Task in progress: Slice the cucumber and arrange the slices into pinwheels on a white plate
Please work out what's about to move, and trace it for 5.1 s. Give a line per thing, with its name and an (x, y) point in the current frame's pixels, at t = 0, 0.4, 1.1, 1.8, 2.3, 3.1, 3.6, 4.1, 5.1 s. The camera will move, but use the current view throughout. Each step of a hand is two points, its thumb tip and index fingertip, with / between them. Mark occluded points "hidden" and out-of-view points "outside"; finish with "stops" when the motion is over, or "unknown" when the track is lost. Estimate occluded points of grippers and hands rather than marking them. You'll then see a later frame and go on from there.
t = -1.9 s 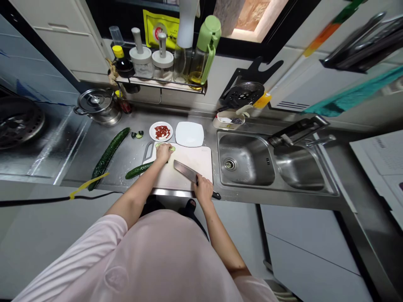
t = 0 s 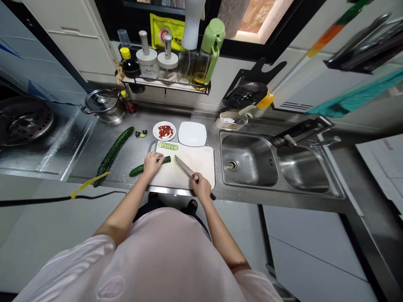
kitchen knife with black handle: (190, 173) (187, 169) (176, 167) stops
right hand: (194, 177)/(194, 174) (188, 175)/(188, 176) (178, 172)/(178, 172) (177, 172)/(177, 171) (179, 178)/(178, 177) (177, 173)/(176, 172) (179, 177)/(177, 176) stops

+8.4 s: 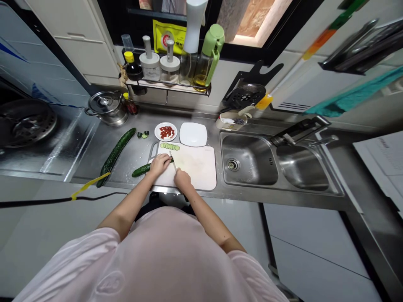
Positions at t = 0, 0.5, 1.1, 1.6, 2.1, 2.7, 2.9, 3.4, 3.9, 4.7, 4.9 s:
kitchen knife with black handle: (175, 168) (178, 173) (176, 169) (178, 173) (184, 175) (191, 173) (192, 173) (196, 176) stops
round cucumber slice: hidden hidden hidden hidden hidden (181, 162) (181, 161) (182, 160) (180, 148) stops
left hand: (170, 160)/(172, 160) (170, 160)/(172, 160) (170, 160)/(172, 160) (170, 160)/(172, 160) (170, 160)/(172, 159) (173, 158)/(174, 155) (180, 163)/(180, 157) (181, 160)/(181, 159) (179, 148)/(180, 146) (176, 148)/(176, 146) (171, 152)/(170, 149)
right hand: (179, 176)/(177, 174) (180, 180)/(179, 179) (179, 176)/(177, 174) (180, 181)/(179, 179) (186, 180)/(186, 180) (194, 179)/(195, 173) (193, 179)/(196, 170) (198, 182)/(200, 174) stops

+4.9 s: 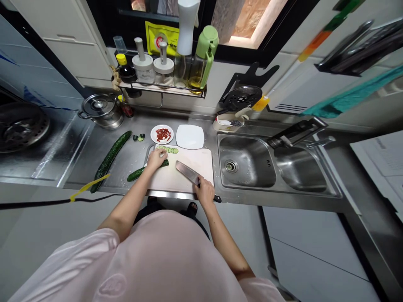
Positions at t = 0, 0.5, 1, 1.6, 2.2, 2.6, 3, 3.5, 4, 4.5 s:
kitchen knife with black handle: (194, 178) (192, 177) (194, 175) (193, 174) (195, 173) (197, 173) (200, 171) (195, 171) (184, 175) (179, 178)
shorter cucumber with a cut end: (146, 169) (148, 168) (137, 162) stops
round cucumber slice: (176, 151) (176, 151) (176, 151) (176, 151) (176, 151) (176, 151) (176, 151) (173, 156) (167, 162) (166, 162)
left hand: (167, 155)/(166, 152) (153, 172)/(154, 164) (144, 162)/(139, 157) (143, 159)/(137, 156) (142, 158)/(133, 151) (174, 153)/(174, 149) (175, 152)/(176, 149) (171, 155)/(172, 153) (164, 161)/(165, 160) (163, 160)/(163, 158)
right hand: (197, 184)/(199, 177) (195, 183)/(196, 177) (196, 181)/(198, 175) (196, 181)/(198, 176) (198, 180)/(199, 177) (200, 178)/(201, 175) (200, 178)/(200, 177) (197, 178)/(197, 176) (188, 181)/(188, 180) (184, 184)/(184, 185)

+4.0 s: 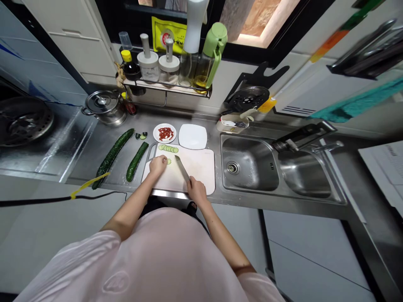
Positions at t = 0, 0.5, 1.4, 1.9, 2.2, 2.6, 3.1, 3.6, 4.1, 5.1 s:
kitchen knife with black handle: (186, 175) (180, 178) (179, 176) (178, 174) (178, 174) (180, 177) (178, 174) (179, 177) (177, 174) (179, 177)

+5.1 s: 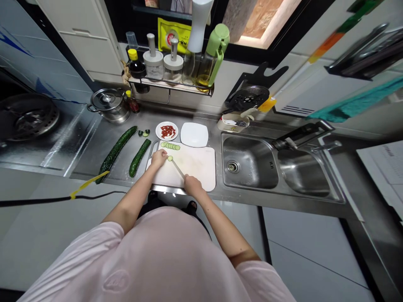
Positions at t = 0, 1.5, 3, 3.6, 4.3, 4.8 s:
kitchen knife with black handle: (181, 174) (195, 172) (195, 172) (195, 171) (190, 172) (184, 175)
round cucumber slice: (178, 148) (178, 148) (178, 148) (175, 157) (172, 161) (171, 160)
round cucumber slice: (170, 158) (164, 150) stops
left hand: (167, 156)/(167, 154) (161, 150)/(161, 149) (177, 149)/(178, 147) (174, 156)/(174, 154) (168, 159)/(168, 157) (168, 159)/(168, 157)
right hand: (188, 183)/(186, 181) (197, 179)/(198, 181) (197, 177)/(197, 179) (197, 177)/(197, 178) (193, 179)/(194, 179) (189, 182)/(188, 182)

